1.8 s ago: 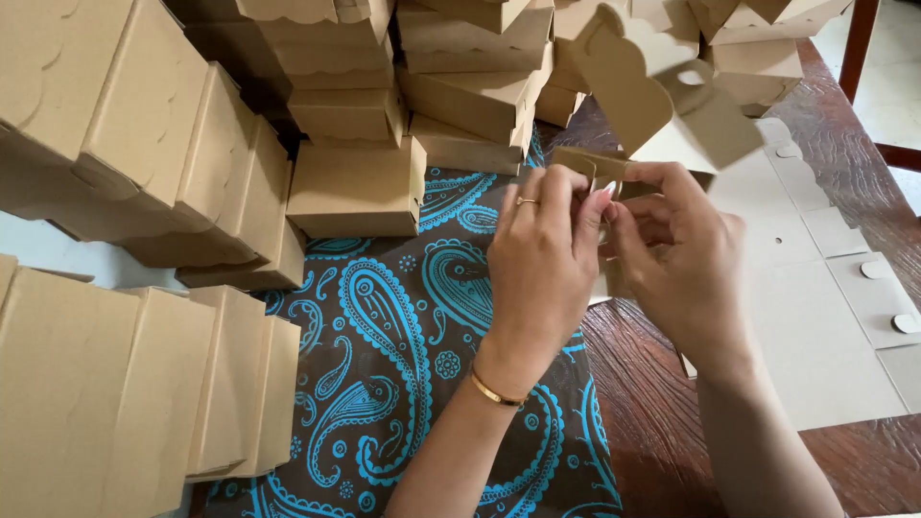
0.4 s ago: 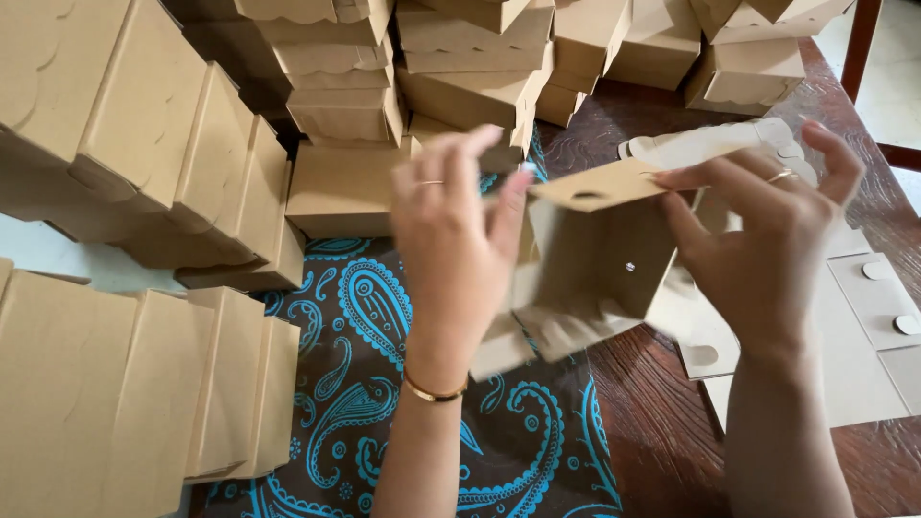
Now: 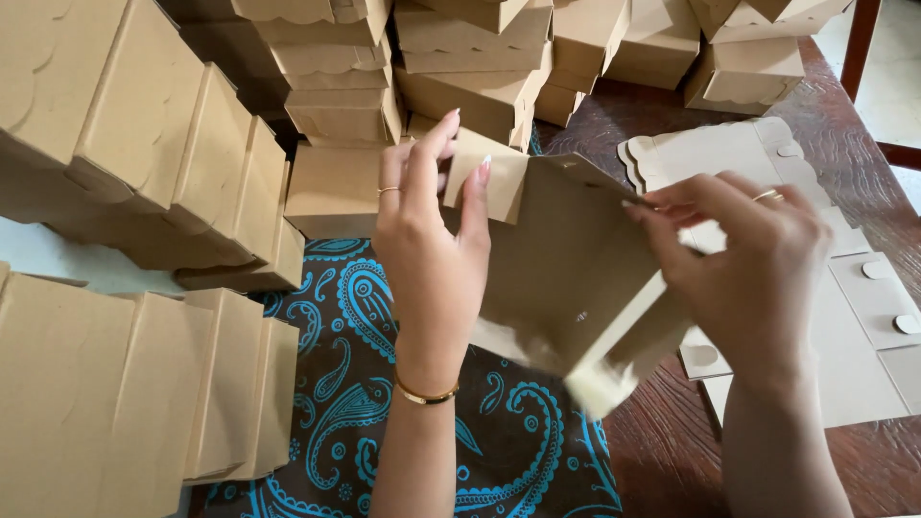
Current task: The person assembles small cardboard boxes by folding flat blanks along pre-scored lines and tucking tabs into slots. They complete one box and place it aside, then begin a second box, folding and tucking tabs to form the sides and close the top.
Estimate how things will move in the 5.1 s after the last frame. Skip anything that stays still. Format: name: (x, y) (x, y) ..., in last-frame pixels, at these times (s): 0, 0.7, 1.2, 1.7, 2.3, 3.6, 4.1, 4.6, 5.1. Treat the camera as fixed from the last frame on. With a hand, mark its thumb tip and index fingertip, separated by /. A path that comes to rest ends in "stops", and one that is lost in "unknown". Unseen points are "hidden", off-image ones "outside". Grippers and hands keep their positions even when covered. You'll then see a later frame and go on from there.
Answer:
small brown cardboard box: (568, 259) (566, 287) (575, 280) (576, 266) (596, 273) (662, 281) (663, 281) (612, 288) (605, 287)
left hand: (473, 161)/(454, 118) (564, 201)/(574, 173) (593, 221)/(604, 174) (586, 222)/(602, 164) (585, 216)/(596, 165) (641, 283)/(643, 182) (636, 247)/(634, 179) (605, 207)/(586, 215) (596, 196)/(563, 237)
right hand: (638, 198)/(659, 214) (606, 206)/(616, 227) (624, 197)/(637, 222) (641, 182)/(649, 181) (649, 189)/(653, 146) (722, 139)/(711, 168) (737, 145)/(725, 161) (642, 201)/(635, 185) (618, 209)/(606, 189)

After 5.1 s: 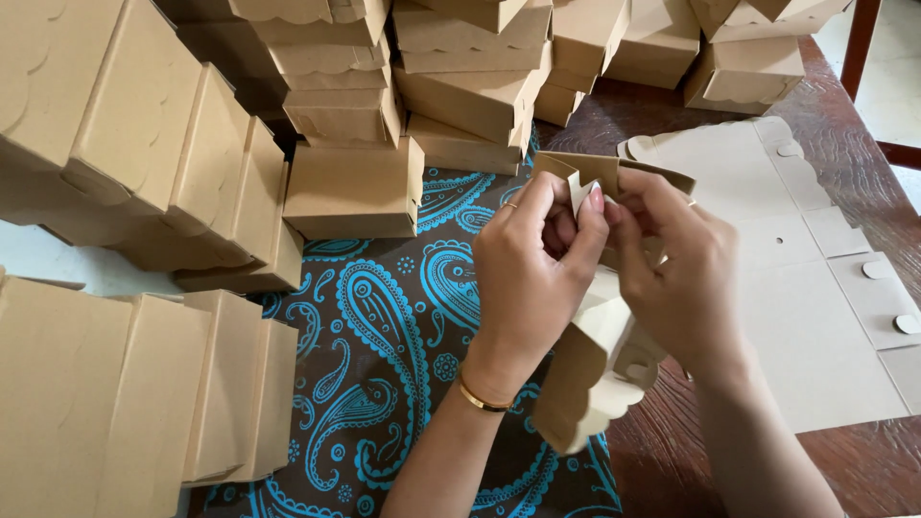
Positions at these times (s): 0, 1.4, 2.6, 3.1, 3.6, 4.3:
small brown cardboard box: (604, 288) (604, 302) (592, 331) (586, 351) (574, 354) (571, 356)
left hand: (596, 196)/(562, 238) (574, 213)/(577, 178) (524, 415)/(504, 348) (530, 363)/(497, 355) (516, 350)/(491, 314) (523, 350)/(467, 293)
right hand: (618, 209)/(605, 189) (598, 239)/(579, 197) (662, 383)/(670, 337) (644, 363)/(649, 331) (638, 354)/(645, 315) (647, 355)/(666, 282)

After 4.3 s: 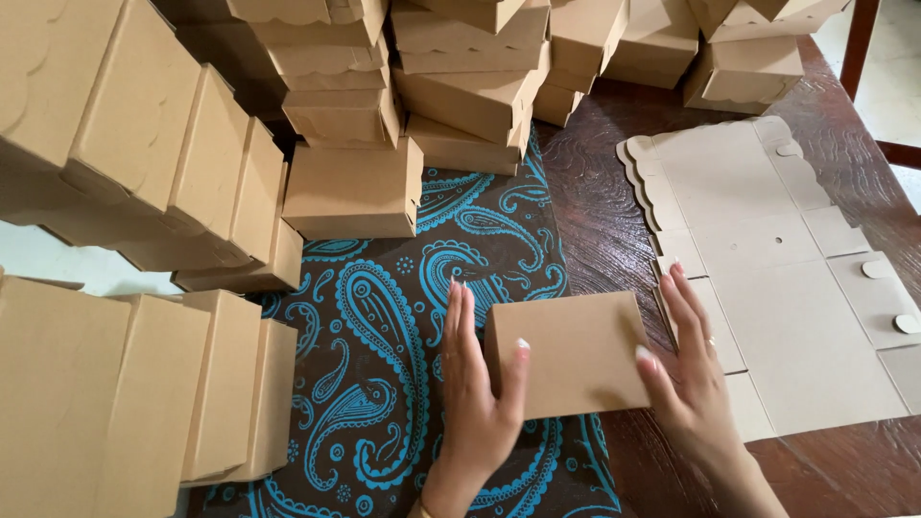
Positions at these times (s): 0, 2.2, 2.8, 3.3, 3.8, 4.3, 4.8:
left hand: (520, 349)/(464, 292) (555, 406)/(531, 332) (555, 407)/(535, 336) stops

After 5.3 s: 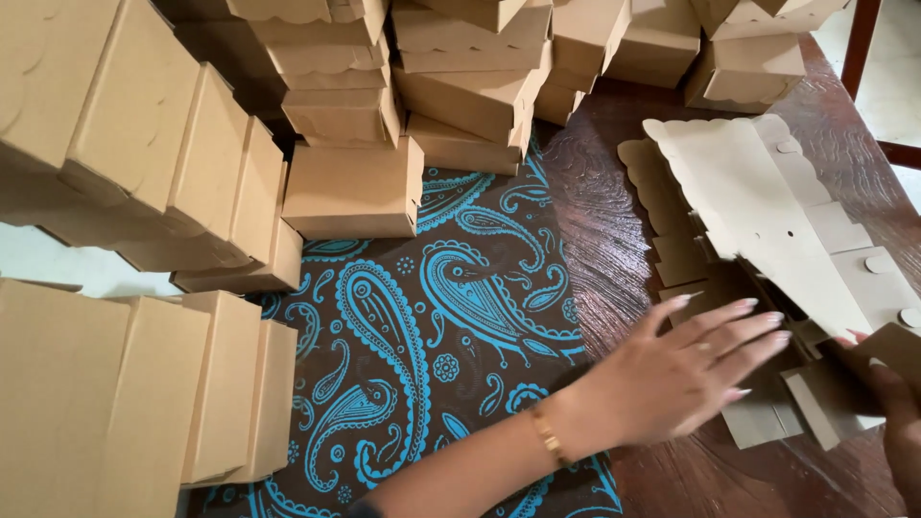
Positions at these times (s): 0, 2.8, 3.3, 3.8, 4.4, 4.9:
scalloped cardboard box blank: (794, 266) (785, 280) (790, 281) (750, 282) (560, 352) (539, 344)
left hand: (737, 398)/(783, 336) (716, 417)/(707, 380) (743, 428)/(718, 366) (649, 378)/(664, 306) (502, 500)/(514, 458) (463, 449)/(436, 370)

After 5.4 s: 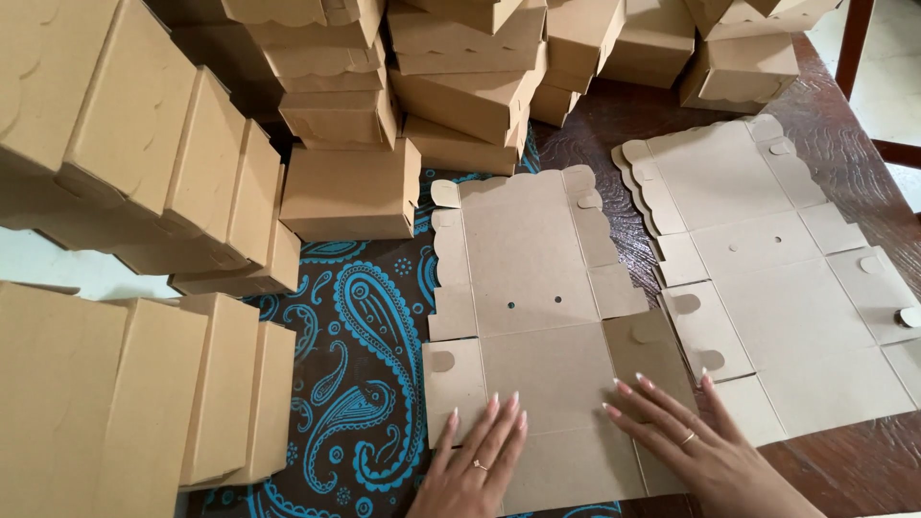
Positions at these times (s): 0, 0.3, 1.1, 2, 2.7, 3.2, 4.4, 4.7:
scalloped cardboard box blank: (540, 342) (541, 340) (540, 324) (543, 318) (544, 326) (558, 325) (542, 347) (549, 357)
left hand: (506, 472)/(525, 417) (520, 510)/(522, 440) (561, 468)/(560, 368) (453, 359)/(447, 306) (449, 399)/(474, 335) (440, 374)/(439, 323) (515, 434)/(511, 352) (506, 423)/(513, 392)
right hand: (680, 480)/(606, 410) (656, 482)/(638, 406) (613, 431)/(573, 374) (679, 339)/(674, 301) (669, 365)/(635, 327) (662, 352)/(661, 343) (625, 424)/(605, 340) (665, 408)/(631, 368)

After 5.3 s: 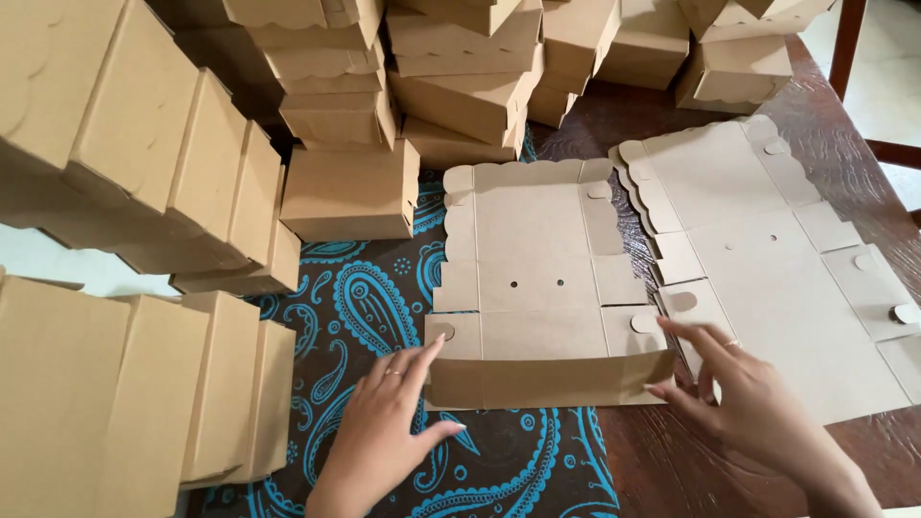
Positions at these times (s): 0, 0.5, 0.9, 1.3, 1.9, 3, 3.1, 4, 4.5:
scalloped cardboard box blank: (541, 309) (541, 319) (540, 319) (539, 319) (537, 314) (535, 338) (535, 338) (537, 346) (545, 352)
left hand: (461, 424)/(441, 337) (481, 416)/(505, 409) (538, 457)/(508, 370) (544, 452)/(451, 355) (563, 482)/(541, 387) (534, 435)/(449, 345) (537, 439)/(477, 347) (547, 516)/(516, 371) (516, 417)/(487, 421)
right hand: (655, 391)/(655, 330) (632, 418)/(621, 375) (597, 444)/(672, 341) (597, 438)/(662, 349) (566, 477)/(564, 380) (585, 419)/(624, 324) (575, 426)/(598, 337) (595, 483)/(573, 381) (602, 393)/(628, 398)

